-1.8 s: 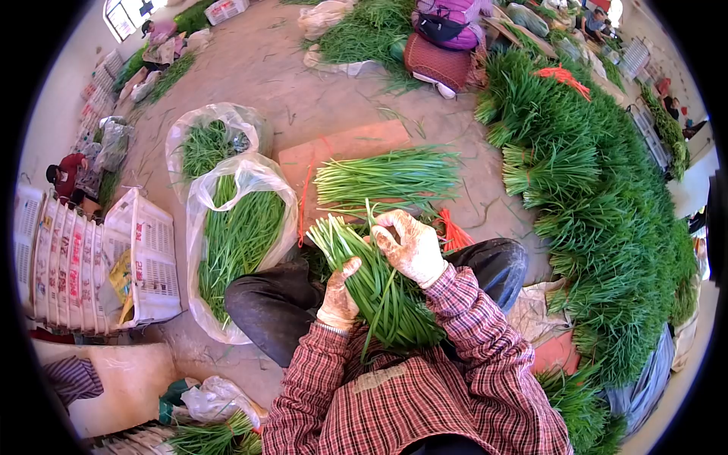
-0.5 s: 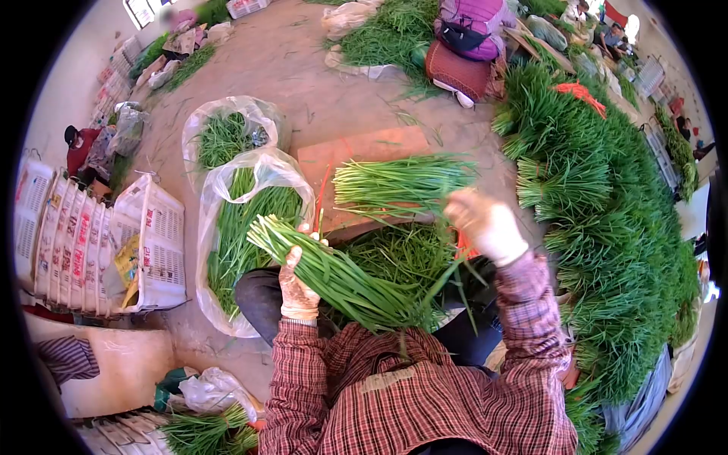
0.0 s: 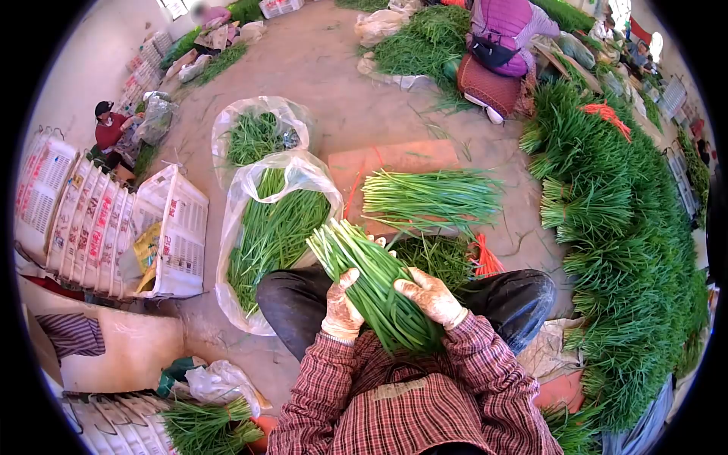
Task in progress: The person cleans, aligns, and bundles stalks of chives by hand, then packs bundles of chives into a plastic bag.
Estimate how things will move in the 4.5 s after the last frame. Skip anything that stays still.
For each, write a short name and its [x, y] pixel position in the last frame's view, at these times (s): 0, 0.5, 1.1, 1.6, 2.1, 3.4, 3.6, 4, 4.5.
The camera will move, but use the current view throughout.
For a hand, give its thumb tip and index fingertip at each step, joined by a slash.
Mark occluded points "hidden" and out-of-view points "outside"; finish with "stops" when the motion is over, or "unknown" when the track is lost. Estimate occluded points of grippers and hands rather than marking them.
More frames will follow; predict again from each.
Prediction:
bunch of green chives: [373, 284] [385, 277] [394, 268] [400, 274] [400, 275] [443, 254] [445, 256] [444, 254] [436, 259]
left hand: [357, 273]/[370, 239] [369, 272]/[383, 254] [362, 253]/[343, 228] [369, 260]/[359, 223] [367, 262]/[363, 250] [418, 264]/[419, 239] [414, 271]/[415, 260] [348, 227]/[350, 212] [384, 235]/[376, 231]
right hand: [397, 284]/[396, 271] [391, 334]/[406, 267] [402, 313]/[419, 265] [410, 318]/[423, 273] [410, 321]/[420, 279] [442, 301]/[464, 261] [446, 301]/[467, 264] [445, 300]/[464, 267] [438, 305]/[459, 267]

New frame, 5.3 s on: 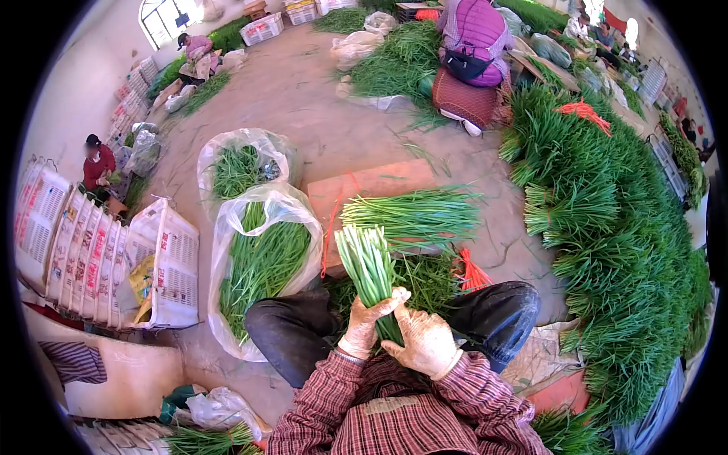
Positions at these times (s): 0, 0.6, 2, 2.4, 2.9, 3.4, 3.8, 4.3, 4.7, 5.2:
bunch of green chives: [375, 284] [383, 303] [378, 322] [383, 326] [382, 319] [378, 320] [376, 322] [378, 323] [392, 306] [403, 312]
left hand: [395, 302]/[395, 285] [393, 330]/[402, 309] [364, 348]/[402, 316] [364, 353]/[417, 323] [365, 343]/[407, 317] [366, 339]/[401, 310] [360, 340]/[401, 313] [361, 341]/[405, 318] [401, 320]/[406, 301] [387, 317]/[399, 299]
right hand: [388, 339]/[398, 295] [405, 283]/[403, 274] [398, 308]/[400, 298] [435, 240]/[441, 238] [409, 320]/[410, 298] [400, 320]/[401, 313] [410, 312]/[410, 303] [451, 251]/[454, 247] [418, 285]/[413, 259] [408, 271]/[405, 247]

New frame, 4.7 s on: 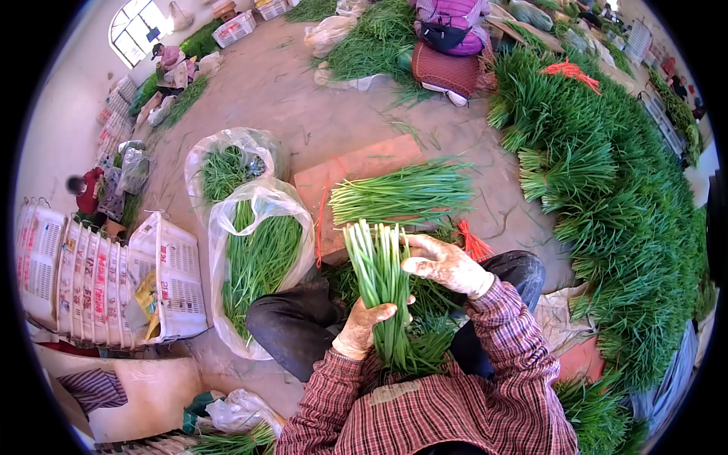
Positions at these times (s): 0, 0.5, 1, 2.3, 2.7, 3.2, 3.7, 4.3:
bunch of green chives: [384, 290] [396, 295] [396, 295] [382, 299] [386, 300] [382, 301] [374, 298] [366, 298]
left hand: [394, 305]/[399, 283] [379, 302]/[393, 281] [407, 319]/[414, 286] [391, 321]/[396, 291] [394, 317]/[399, 283] [393, 320]/[400, 283] [382, 320]/[393, 280] [370, 315]/[382, 271]
right hand: [406, 267]/[400, 239] [395, 252]/[391, 228] [388, 246]/[385, 230] [493, 196]/[485, 188] [426, 262]/[420, 255] [419, 256]/[412, 252] [469, 225]/[482, 186] [397, 323]/[403, 300]

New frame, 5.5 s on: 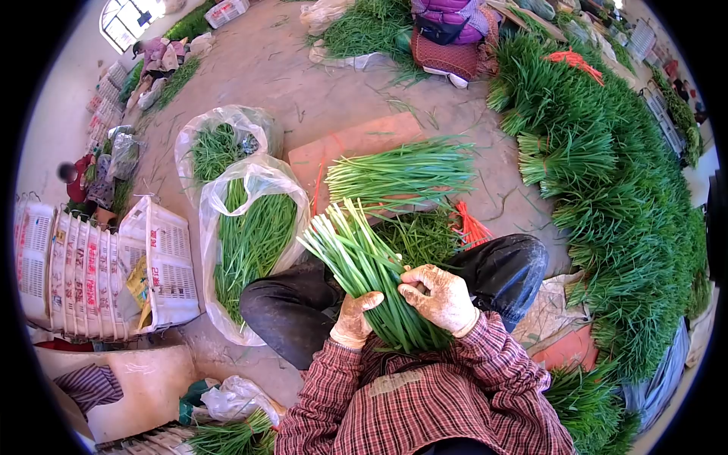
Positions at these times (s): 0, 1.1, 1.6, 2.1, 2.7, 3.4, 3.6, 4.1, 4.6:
bunch of green chives: [370, 279] [364, 279] [374, 286] [365, 286] [360, 243] [368, 234] [364, 238] [375, 287] [374, 282]
left hand: [381, 296]/[390, 265] [366, 292]/[371, 261] [378, 311]/[387, 269] [368, 314]/[382, 273] [397, 288]/[412, 254] [408, 285]/[418, 253] [395, 291]/[407, 258] [376, 312]/[389, 276] [380, 303]/[392, 269]
right hand: [403, 292]/[405, 277] [403, 296]/[407, 292] [389, 256]/[390, 247] [416, 221]/[406, 212] [400, 248]/[394, 245] [404, 254]/[394, 250] [396, 257]/[397, 255] [456, 190]/[452, 187] [429, 233]/[426, 189]

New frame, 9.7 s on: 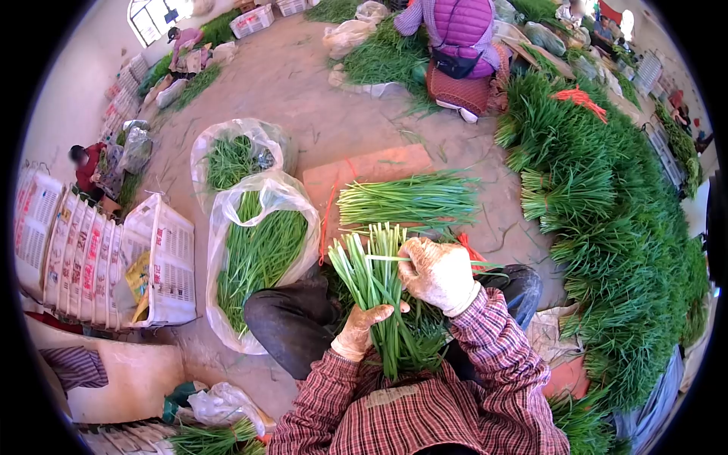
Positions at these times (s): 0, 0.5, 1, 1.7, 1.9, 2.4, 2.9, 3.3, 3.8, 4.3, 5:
bunch of green chives: [381, 296] [380, 295] [384, 296] [393, 295] [394, 294] [395, 296] [405, 304] [409, 299] [416, 280] [417, 293] [416, 285]
left hand: [391, 308]/[395, 288] [390, 309]/[393, 284] [394, 316]/[400, 285] [402, 312]/[396, 284] [385, 300]/[392, 281] [392, 301]/[397, 281] [407, 306]/[414, 295] [389, 289]/[392, 275] [372, 284]/[372, 275] [368, 284]/[349, 252] [361, 288]/[344, 251]
right hand: [407, 262]/[410, 258] [467, 212]/[473, 210] [425, 246]/[405, 245] [377, 270]/[387, 234] [386, 263]/[381, 242] [388, 266]/[376, 243] [378, 270]/[364, 252] [392, 252]/[386, 246] [419, 232]/[412, 225] [407, 254]/[405, 249] [413, 247]/[407, 242]

